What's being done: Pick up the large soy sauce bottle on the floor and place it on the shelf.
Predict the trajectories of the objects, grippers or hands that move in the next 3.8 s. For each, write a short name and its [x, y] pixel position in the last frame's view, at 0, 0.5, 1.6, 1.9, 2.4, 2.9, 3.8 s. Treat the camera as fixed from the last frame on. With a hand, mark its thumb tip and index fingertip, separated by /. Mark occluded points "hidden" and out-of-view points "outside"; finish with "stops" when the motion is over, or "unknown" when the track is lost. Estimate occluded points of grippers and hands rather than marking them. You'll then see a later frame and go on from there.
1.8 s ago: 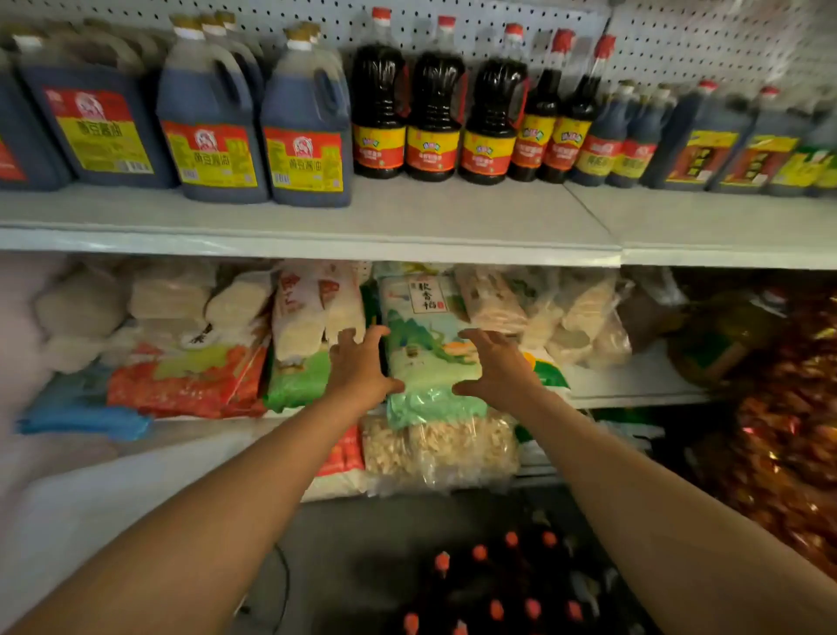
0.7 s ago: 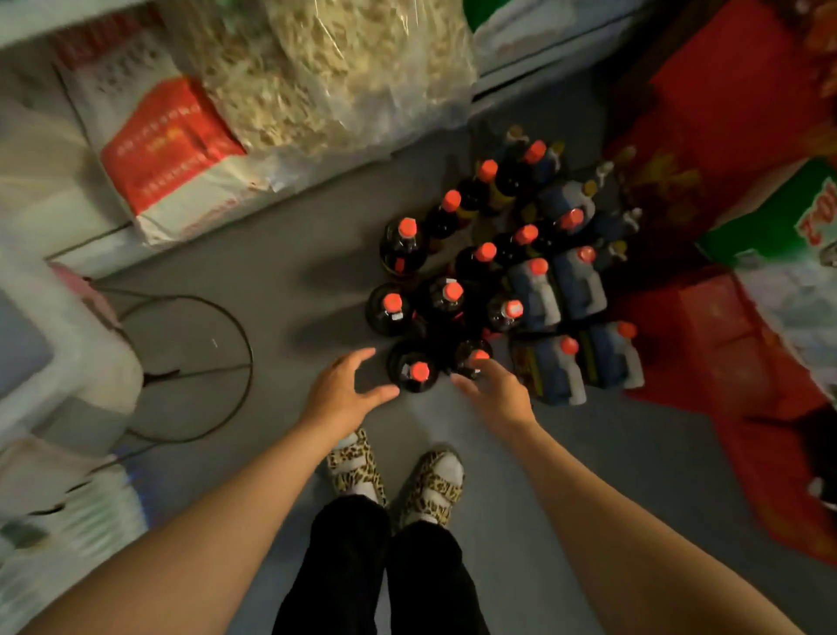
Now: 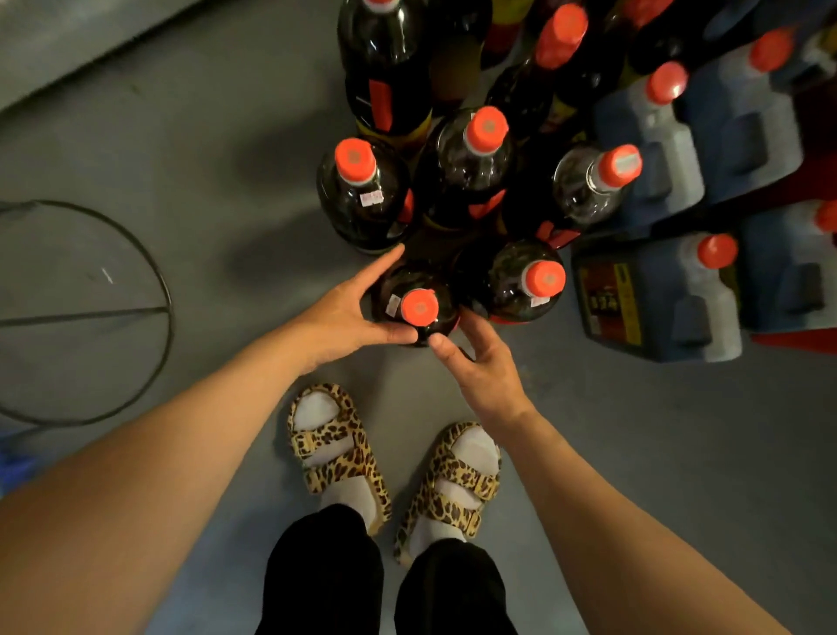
large red-capped soy sauce bottle: [417, 302] [398, 346] hidden hidden hidden hidden hidden
left hand: [422, 342]/[409, 248] [404, 344]/[402, 279] unknown
right hand: [427, 339]/[446, 304] [411, 366]/[421, 349] unknown

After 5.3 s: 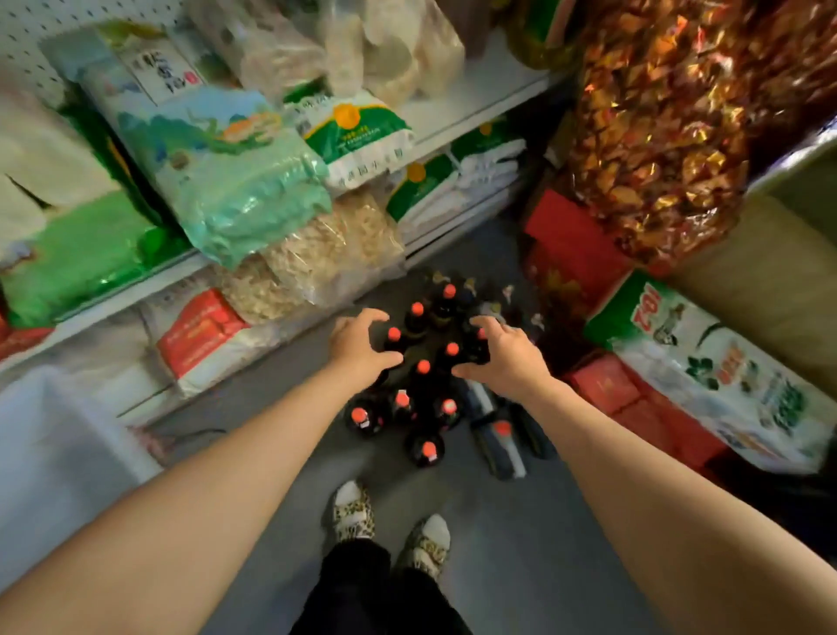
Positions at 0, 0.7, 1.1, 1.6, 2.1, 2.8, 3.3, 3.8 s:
large red-capped soy sauce bottle: [425, 448] [425, 448] [429, 445] [429, 450] [421, 449] [302, 205] outside outside
left hand: [399, 361]/[385, 324] [424, 458]/[423, 425] [429, 463]/[432, 424] [432, 445]/[429, 427] [426, 432]/[415, 424] [338, 173]/[337, 151] unknown
right hand: [451, 369]/[474, 321] [434, 460]/[446, 451] [426, 467]/[433, 459] [427, 455]/[427, 469] [417, 452]/[422, 459] [364, 170]/[360, 187] unknown

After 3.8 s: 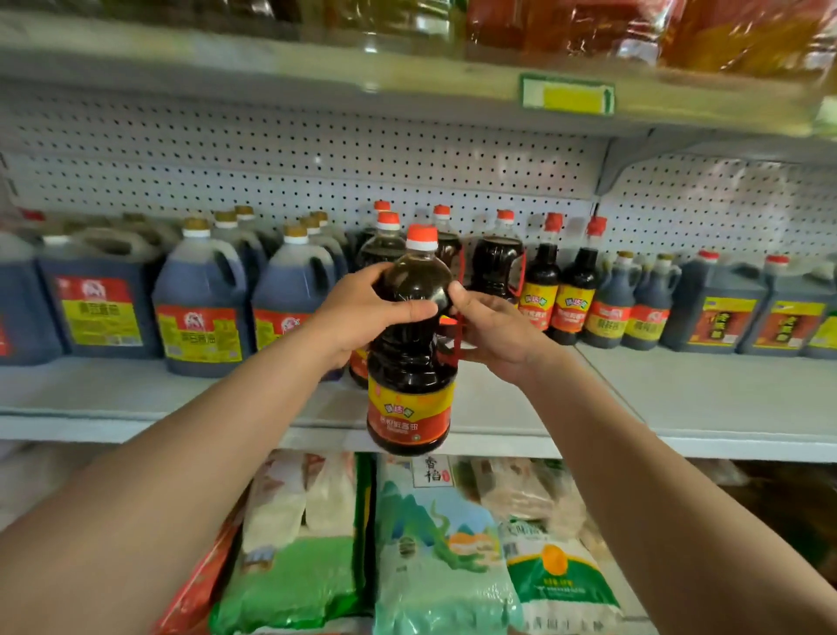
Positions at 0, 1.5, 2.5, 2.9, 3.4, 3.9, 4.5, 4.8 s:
large red-capped soy sauce bottle: [415, 348] [390, 335] [384, 332] [376, 319] stops
left hand: [439, 305]/[415, 269] [401, 337]/[403, 211] [390, 326]/[393, 221] [383, 315]/[384, 215] [379, 308]/[378, 210] [386, 360]/[345, 283] outside/[425, 559] outside
right hand: [447, 286]/[432, 309] [392, 395]/[415, 339] [384, 388]/[405, 333] [374, 369]/[398, 326] [373, 367]/[394, 319] [451, 405]/[468, 353] outside/[534, 566] outside

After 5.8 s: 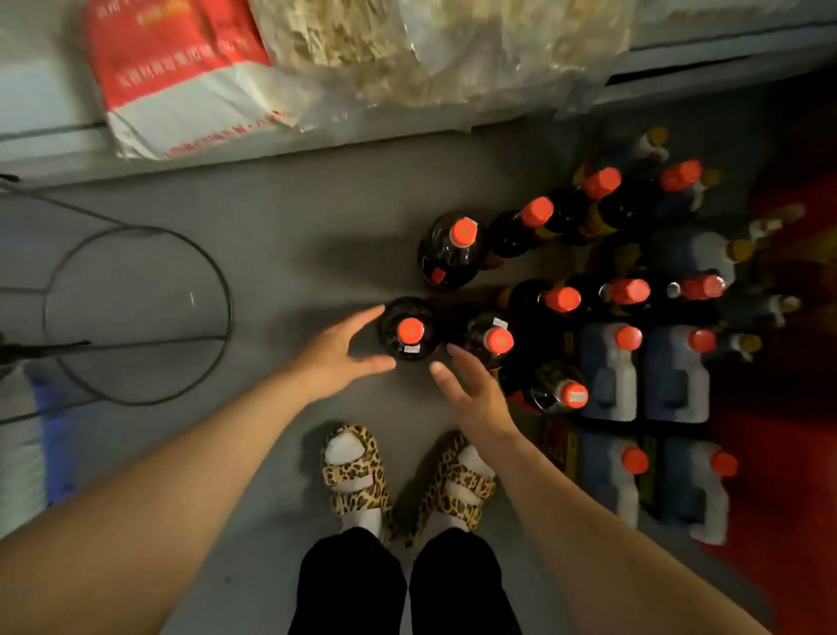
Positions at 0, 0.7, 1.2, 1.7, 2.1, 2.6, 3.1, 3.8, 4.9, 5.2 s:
large red-capped soy sauce bottle: [409, 329] [401, 323] [327, 387] hidden hidden hidden hidden hidden hidden hidden
left hand: [393, 364]/[384, 305] [407, 342]/[410, 294] [306, 330]/[327, 319] unknown
right hand: [428, 364]/[443, 345] [406, 351]/[416, 337] [322, 397]/[354, 330] unknown

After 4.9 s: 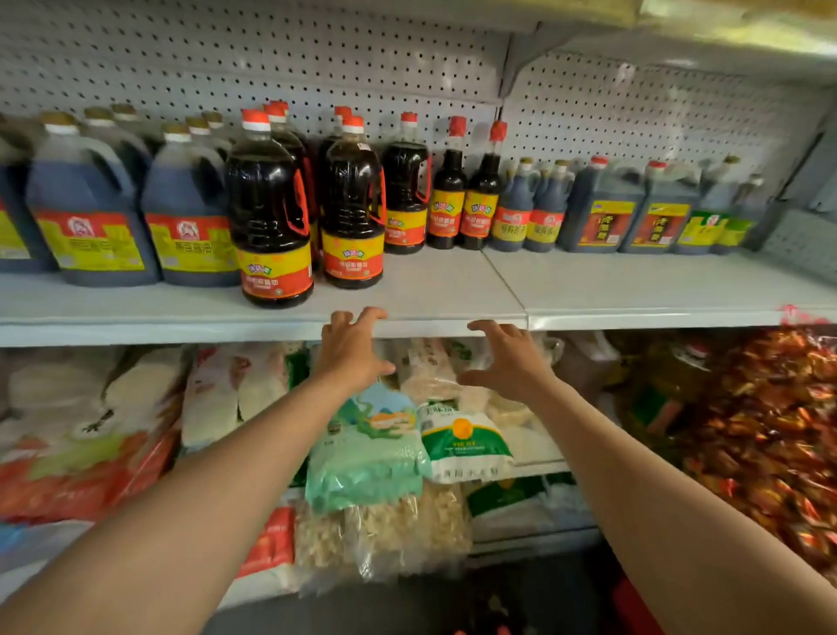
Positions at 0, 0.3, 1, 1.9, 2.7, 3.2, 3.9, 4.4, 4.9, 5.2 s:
large red-capped soy sauce bottle: outside outside outside outside outside [388, 605] [393, 309] [356, 230] stops
left hand: [393, 367]/[383, 316] [419, 455]/[414, 394] outside outside outside [387, 535]/[393, 548] [398, 262]/[385, 203] [375, 191]/[349, 141] [378, 206]/[360, 116] [375, 217]/[359, 110]
right hand: [457, 380]/[473, 326] [481, 468]/[501, 410] outside outside outside [406, 562]/[409, 586] [411, 232]/[405, 260] [381, 171]/[370, 188] [370, 271]/[382, 232] [355, 282]/[380, 232]

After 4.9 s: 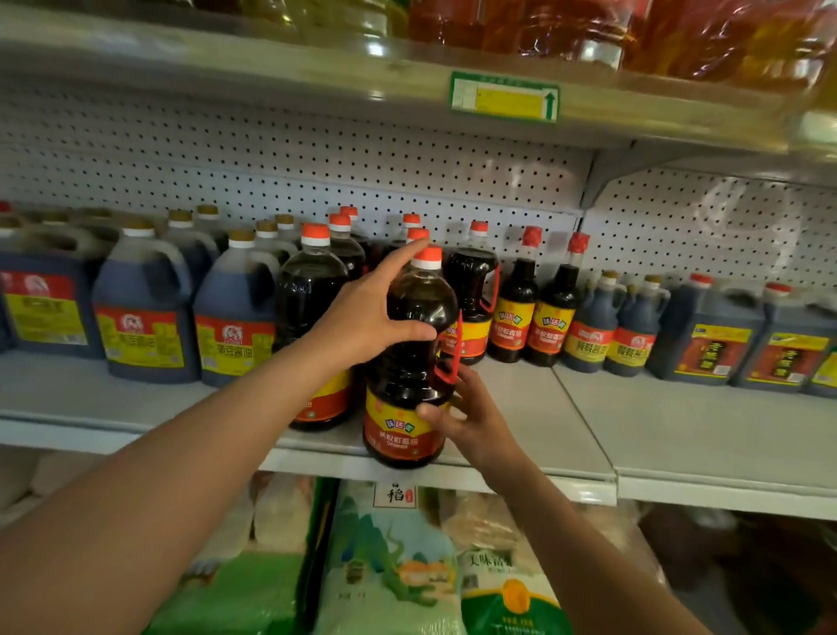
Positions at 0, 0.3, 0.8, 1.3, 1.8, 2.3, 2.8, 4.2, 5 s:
large red-capped soy sauce bottle: [412, 361] [411, 361] [406, 352] [403, 339] [401, 345] [407, 345] [407, 345] hidden hidden
left hand: [436, 341]/[426, 240] [431, 353]/[426, 233] [423, 336]/[422, 237] [420, 323]/[416, 234] [425, 341]/[407, 239] outside/[449, 550] outside outside outside
right hand: [418, 412]/[438, 361] [397, 430]/[435, 361] [394, 411]/[430, 351] [396, 397]/[427, 344] [428, 422]/[473, 373] outside/[573, 568] outside outside outside

